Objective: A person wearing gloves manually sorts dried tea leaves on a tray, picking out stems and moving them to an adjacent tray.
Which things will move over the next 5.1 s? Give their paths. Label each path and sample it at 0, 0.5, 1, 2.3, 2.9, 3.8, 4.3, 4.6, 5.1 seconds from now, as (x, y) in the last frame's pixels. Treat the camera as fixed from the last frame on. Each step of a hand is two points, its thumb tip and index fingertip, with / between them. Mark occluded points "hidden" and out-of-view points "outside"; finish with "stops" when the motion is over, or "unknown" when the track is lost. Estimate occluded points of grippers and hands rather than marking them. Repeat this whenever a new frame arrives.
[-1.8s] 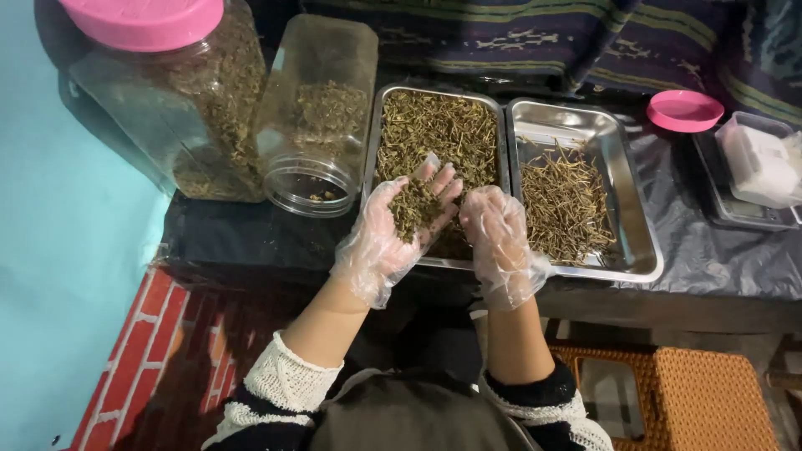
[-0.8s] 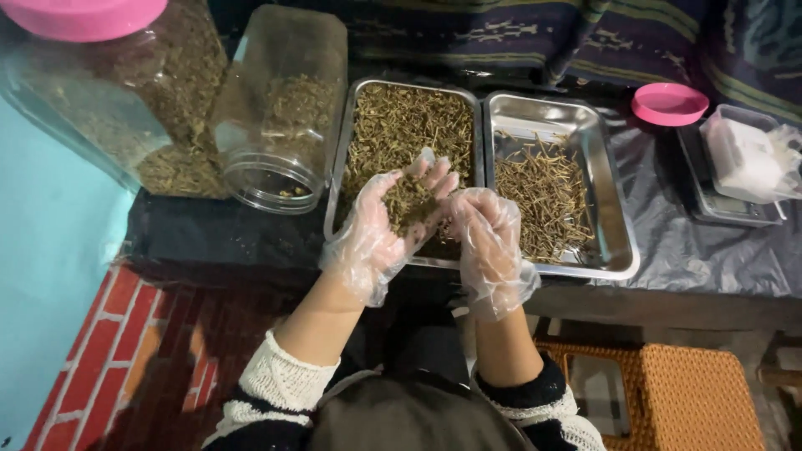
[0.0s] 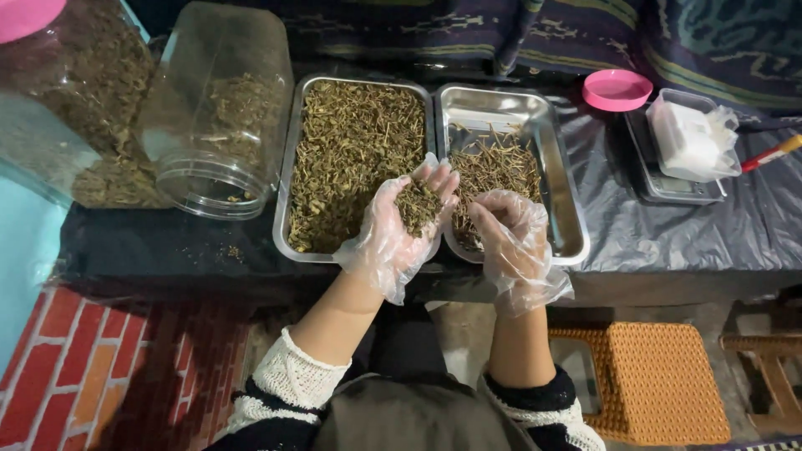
left hand: (409, 181)/(431, 168) (410, 181)/(431, 170) (407, 183)/(428, 170) (407, 189)/(428, 176) (410, 181)/(437, 170) (412, 186)/(436, 170) (408, 188)/(431, 170) (411, 180)/(448, 163) (407, 185)/(444, 168)
right hand: (469, 207)/(471, 213) (464, 204)/(462, 212) (472, 206)/(465, 210) (448, 198)/(440, 191) (447, 177)/(449, 175) (509, 197)/(506, 192) (437, 214)/(436, 191) (436, 215)/(438, 195) (452, 218)/(449, 207)

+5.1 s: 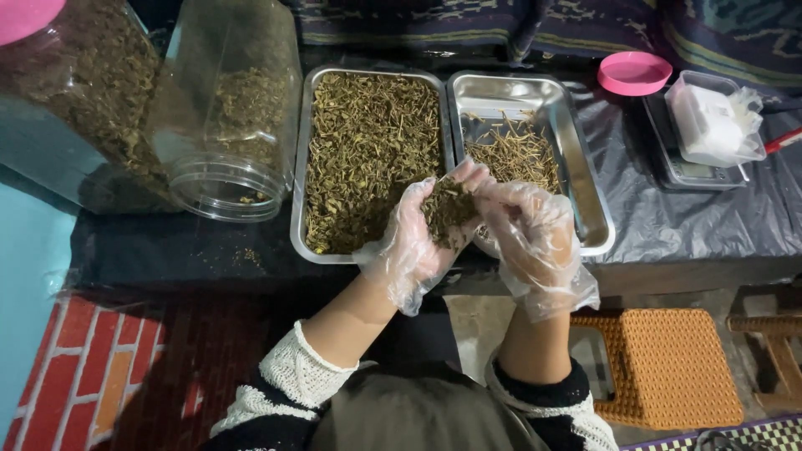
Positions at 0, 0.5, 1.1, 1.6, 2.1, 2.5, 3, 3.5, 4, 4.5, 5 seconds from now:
handful of dried tea leaves: (447, 209) (441, 210) (384, 209) (257, 271) (236, 154) (257, 88) hidden hidden hidden hidden hidden
left hand: (429, 183)/(467, 164) (435, 180)/(469, 161) (377, 162)/(380, 174) (231, 217)/(219, 242) (229, 115)/(229, 136) (269, 80)/(277, 65) (264, 96)/(254, 113) (269, 232)/(264, 240) (406, 215)/(391, 153) (382, 189)/(383, 139) (393, 150)/(399, 130)
right hand: (477, 216)/(474, 205) (475, 220)/(468, 206) (472, 218)/(464, 219) (481, 210)/(489, 233) (479, 204)/(488, 231) (482, 208)/(488, 231) (473, 207)/(469, 225) (471, 208)/(472, 224) (474, 212)/(472, 226) (461, 203)/(483, 226) (467, 203)/(479, 219)

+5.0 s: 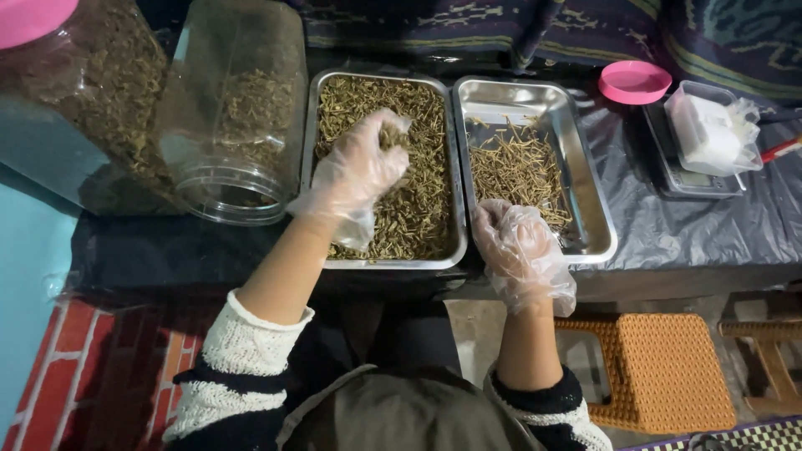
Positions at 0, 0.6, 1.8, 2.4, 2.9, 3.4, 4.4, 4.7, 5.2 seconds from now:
handful of dried tea leaves: (391, 138) (403, 198) (393, 201) stops
left hand: (396, 158)/(403, 138) (396, 172)/(396, 162) (373, 178)/(401, 165) (370, 175)/(397, 166) (370, 176)/(397, 164) (373, 175)/(399, 164) (368, 178)/(395, 166) stops
right hand: (469, 211)/(480, 226) (468, 214)/(466, 226) (422, 197)/(415, 192) (462, 196)/(475, 182) (445, 212)/(444, 193) (447, 184)/(440, 180) (448, 201)/(446, 191) (443, 203)/(440, 199) (422, 218)/(420, 221)

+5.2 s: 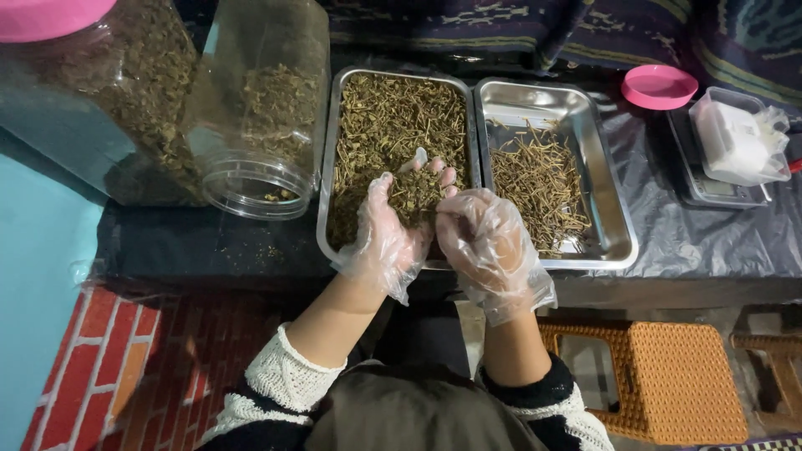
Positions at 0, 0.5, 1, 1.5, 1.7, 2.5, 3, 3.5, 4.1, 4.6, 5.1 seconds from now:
right hand: (449, 213)/(447, 216) (461, 207)/(457, 210) (502, 205)/(500, 196) (475, 203)/(482, 190) (525, 188)/(539, 171) (445, 199)/(440, 186) (512, 235)/(495, 221) (457, 205)/(452, 199) (474, 192)/(474, 193) (514, 198)/(514, 183) (429, 237)/(425, 223)

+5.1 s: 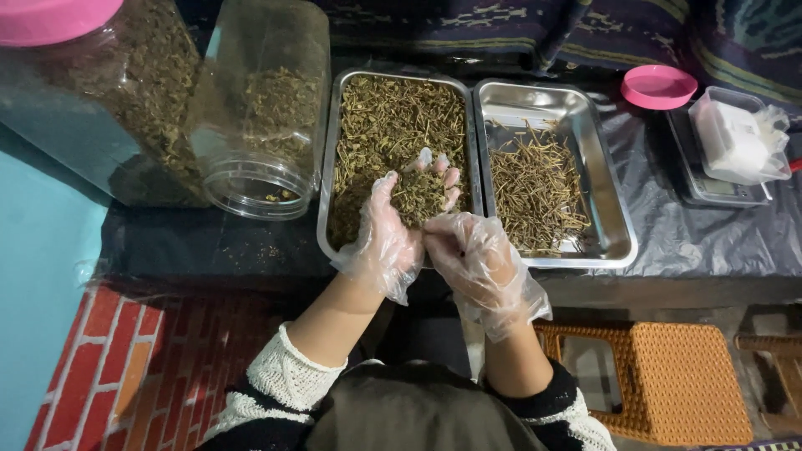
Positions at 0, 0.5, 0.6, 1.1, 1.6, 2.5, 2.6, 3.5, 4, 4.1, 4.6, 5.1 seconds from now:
left hand: (393, 172)/(422, 167) (396, 172)/(422, 167) (399, 172)/(424, 167) (398, 174)/(426, 168) (408, 183)/(433, 178) (414, 174)/(445, 169) stops
right hand: (430, 238)/(426, 224) (514, 193)/(533, 182) (501, 197)/(516, 180) (441, 219)/(448, 201) (455, 191)/(454, 184) (503, 186)/(501, 181) (536, 181)/(531, 174) (454, 213)/(449, 209) (518, 196)/(514, 196) (528, 193)/(533, 186) (456, 216)/(451, 215) (532, 194)/(532, 190)

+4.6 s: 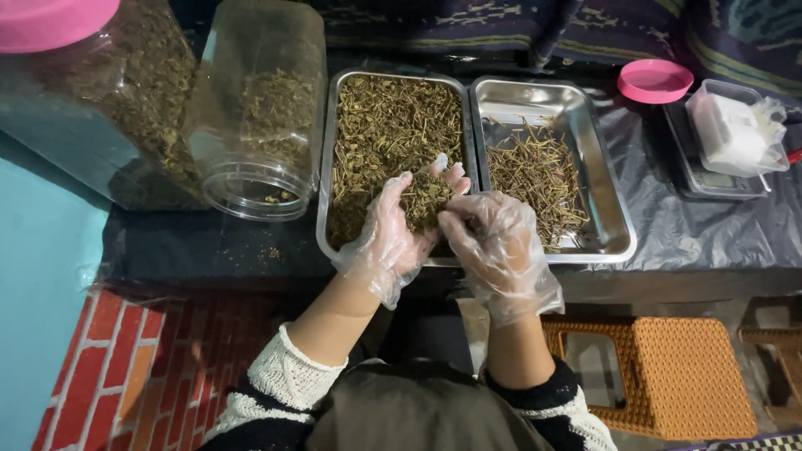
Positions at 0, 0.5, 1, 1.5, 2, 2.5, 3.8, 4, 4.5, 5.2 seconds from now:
right hand: (450, 215)/(446, 213) (526, 191)/(526, 187) (494, 194)/(499, 177) (470, 196)/(468, 184) (468, 207)/(461, 202) (529, 183)/(541, 171) (543, 186)/(547, 172) (500, 192)/(500, 179) (428, 212)/(427, 205) (539, 188)/(533, 179)

